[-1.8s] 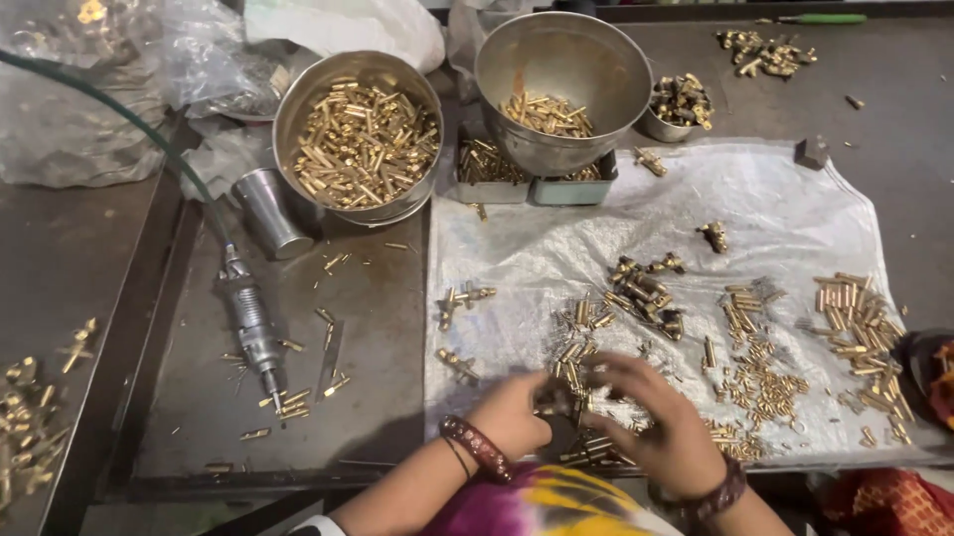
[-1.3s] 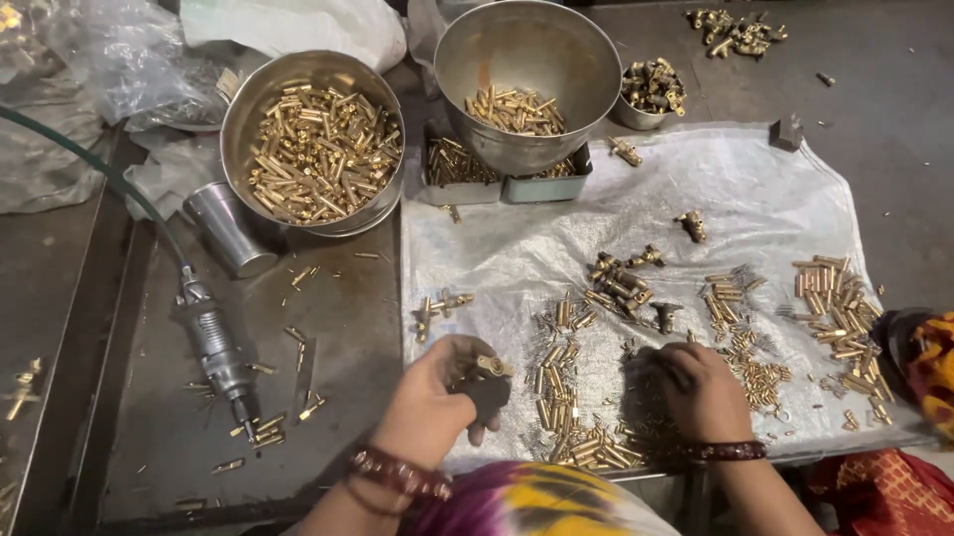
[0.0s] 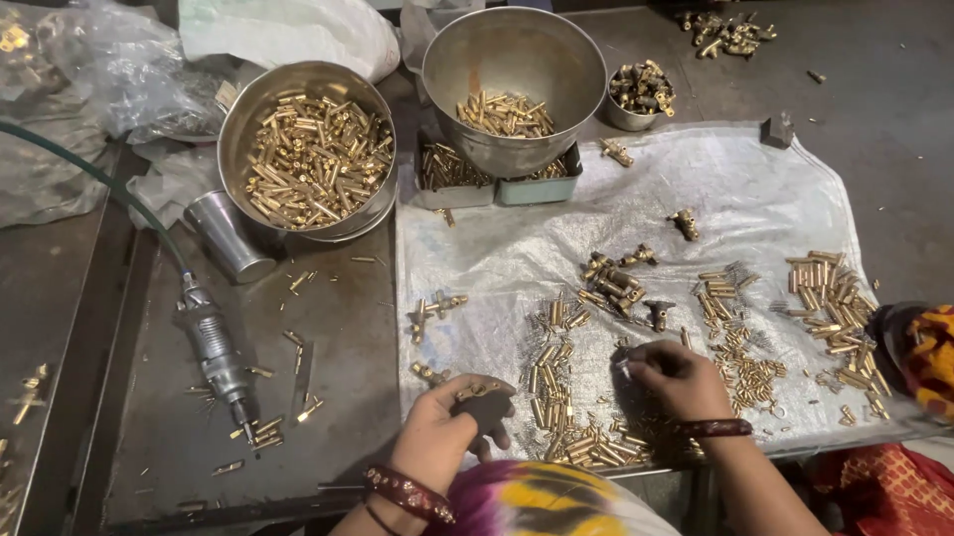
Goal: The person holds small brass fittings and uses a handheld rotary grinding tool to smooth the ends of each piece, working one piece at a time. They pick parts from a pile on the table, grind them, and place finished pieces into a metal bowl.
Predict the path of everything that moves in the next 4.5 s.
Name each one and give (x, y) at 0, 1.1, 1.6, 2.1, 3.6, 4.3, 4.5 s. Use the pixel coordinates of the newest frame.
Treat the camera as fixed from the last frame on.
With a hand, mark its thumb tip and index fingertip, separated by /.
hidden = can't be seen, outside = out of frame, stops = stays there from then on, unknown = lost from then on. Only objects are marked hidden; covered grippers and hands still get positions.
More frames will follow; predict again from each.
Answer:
brass valve fitting: (479, 390) (466, 387) (494, 365) (527, 383) (525, 365) (553, 368) (551, 367)
left hand: (491, 407)/(508, 394) (483, 403)/(494, 387) (504, 394)/(523, 370) (526, 417)/(553, 391) (528, 394)/(545, 361) (547, 400)/(569, 365) (545, 395)/(561, 369)
right hand: (640, 367)/(643, 353) (602, 321)/(596, 309) (712, 389)/(710, 396) (605, 386)/(611, 377) (689, 343)/(704, 335) (584, 373)/(577, 357) (597, 380)/(591, 366)

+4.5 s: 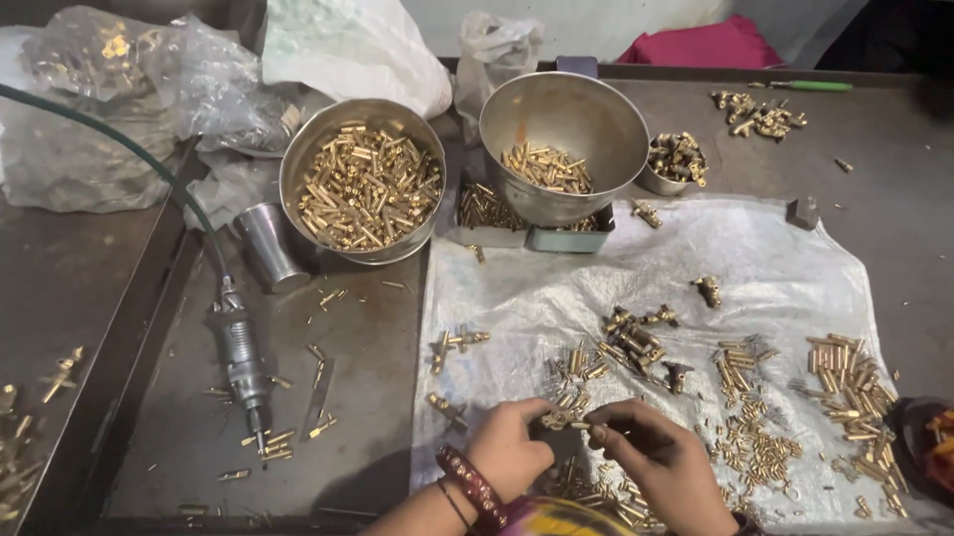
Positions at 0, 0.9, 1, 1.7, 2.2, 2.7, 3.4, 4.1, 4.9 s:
brass valve fitting: (558, 420) (548, 454) (550, 464) (529, 470) (524, 460) (519, 451) (516, 447) (517, 437) (518, 426)
small brass tube: (581, 426) (566, 442) (564, 451) hidden hidden hidden hidden hidden hidden
left hand: (549, 448)/(567, 423) (541, 483)/(563, 449) (540, 489)/(563, 458) (519, 502)/(540, 488) (529, 465)/(545, 483) (514, 418)/(529, 462) (513, 403)/(528, 439) (533, 415)/(539, 454) (521, 447)/(537, 428)
right hand: (603, 439)/(597, 424) (612, 452)/(602, 423) (592, 452)/(586, 434) (548, 474)/(552, 457) (541, 483)/(541, 458) (720, 405)/(722, 391) (544, 458)/(540, 437) (624, 392)/(636, 384) (582, 395)/(585, 385)

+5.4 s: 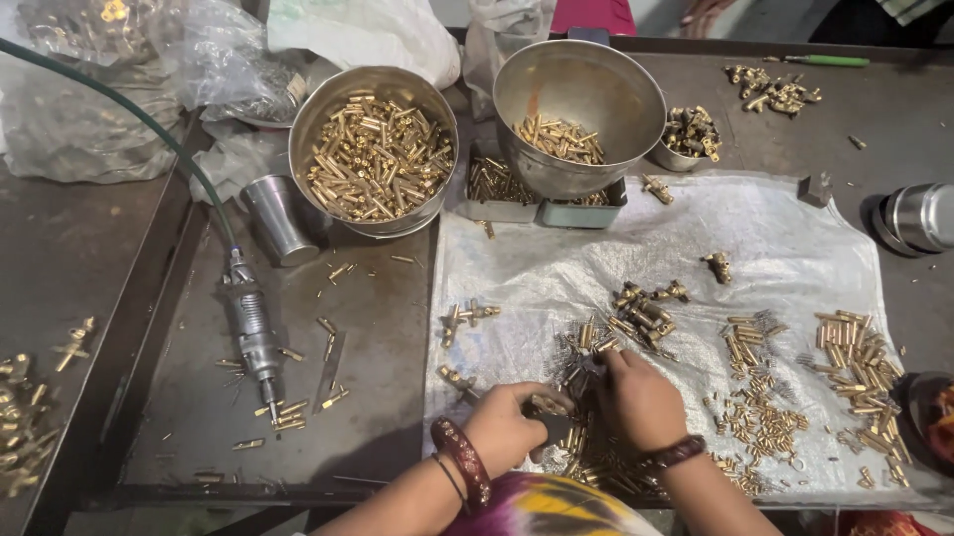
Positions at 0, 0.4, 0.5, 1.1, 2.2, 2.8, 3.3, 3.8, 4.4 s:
brass valve fitting: (550, 404) (555, 427) (555, 427) (553, 411) (548, 411) (551, 407) (570, 425) (567, 428) hidden
small brass tube: hidden hidden hidden hidden hidden (668, 374) (576, 401) (577, 406) hidden
left hand: (548, 429)/(571, 410) (556, 450)/(567, 432) (556, 451)/(565, 437) (548, 441)/(573, 414) (549, 435)/(570, 413) (556, 430)/(575, 411) (568, 449)/(580, 433) (572, 454)/(587, 432) (580, 433)/(584, 452)
right hand: (600, 382)/(601, 360) (574, 429)/(576, 414) (575, 431)/(578, 416) (625, 414)/(632, 384) (819, 373)/(836, 380) (694, 383)/(691, 371) (592, 408)/(591, 404) (583, 419)/(597, 412) (582, 460)/(583, 429)

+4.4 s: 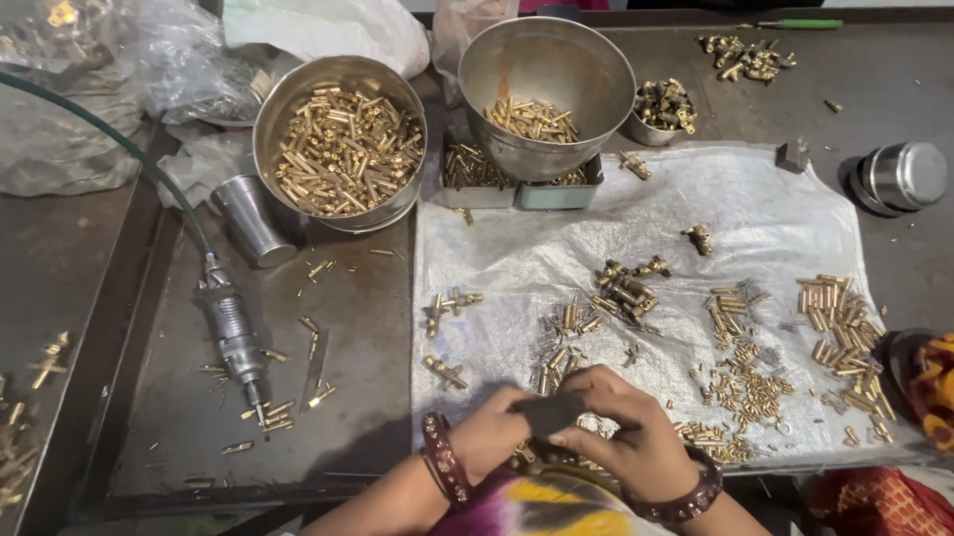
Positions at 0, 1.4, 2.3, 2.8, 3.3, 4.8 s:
brass valve fitting: hidden (519, 427) (493, 377) (478, 366) (462, 354) (462, 354)
left hand: (562, 415)/(567, 433) (521, 379)/(536, 396) (486, 358)/(500, 364) (492, 354)/(478, 318) (405, 370)/(375, 334) (389, 402)/(371, 346)
right hand: (562, 442)/(563, 411) (551, 414)/(547, 394) (670, 343)/(608, 336) (880, 356)/(715, 279) (694, 403)/(743, 359) (643, 434)/(695, 375)

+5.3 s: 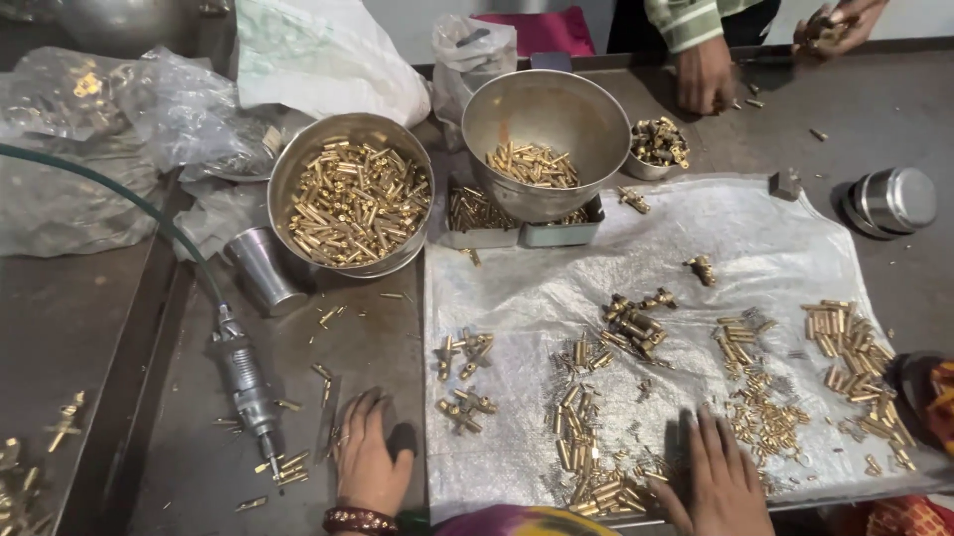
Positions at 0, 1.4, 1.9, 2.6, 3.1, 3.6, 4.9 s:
left hand: (402, 451)/(380, 392) (391, 452)/(376, 403) (390, 481)/(373, 421) (405, 495)/(387, 436) (409, 497)/(389, 435) (401, 489)/(375, 430) (418, 500)/(402, 428)
right hand: (656, 475)/(701, 412) outside/(774, 507) unknown

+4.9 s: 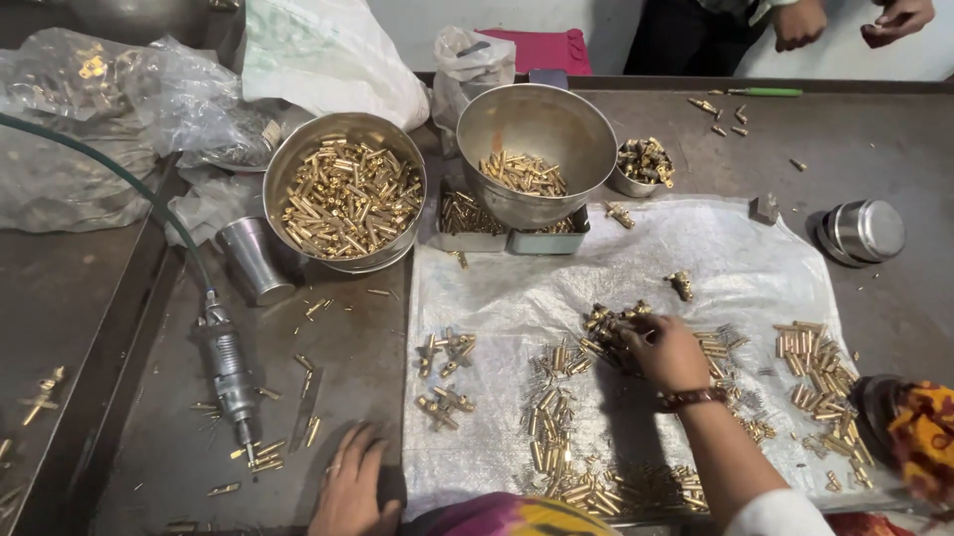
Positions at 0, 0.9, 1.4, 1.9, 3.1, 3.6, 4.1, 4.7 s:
brass valve fitting: (632, 328) (487, 423) (509, 442) (507, 448) (524, 459) (506, 451) (490, 443) (480, 442)
left hand: (396, 504)/(384, 431) (498, 447)/(512, 437) (501, 471)/(521, 443) (505, 477)/(524, 448) (514, 491)/(537, 471) (529, 459)/(532, 483) (491, 424)/(504, 451) (482, 400)/(495, 446)
right hand: (627, 334)/(634, 321) (578, 392)/(572, 377) (545, 438)/(544, 421) (541, 437)/(539, 421) (546, 447)/(543, 437) (534, 482)/(536, 455) (632, 414)/(636, 404) (572, 409)/(575, 398)

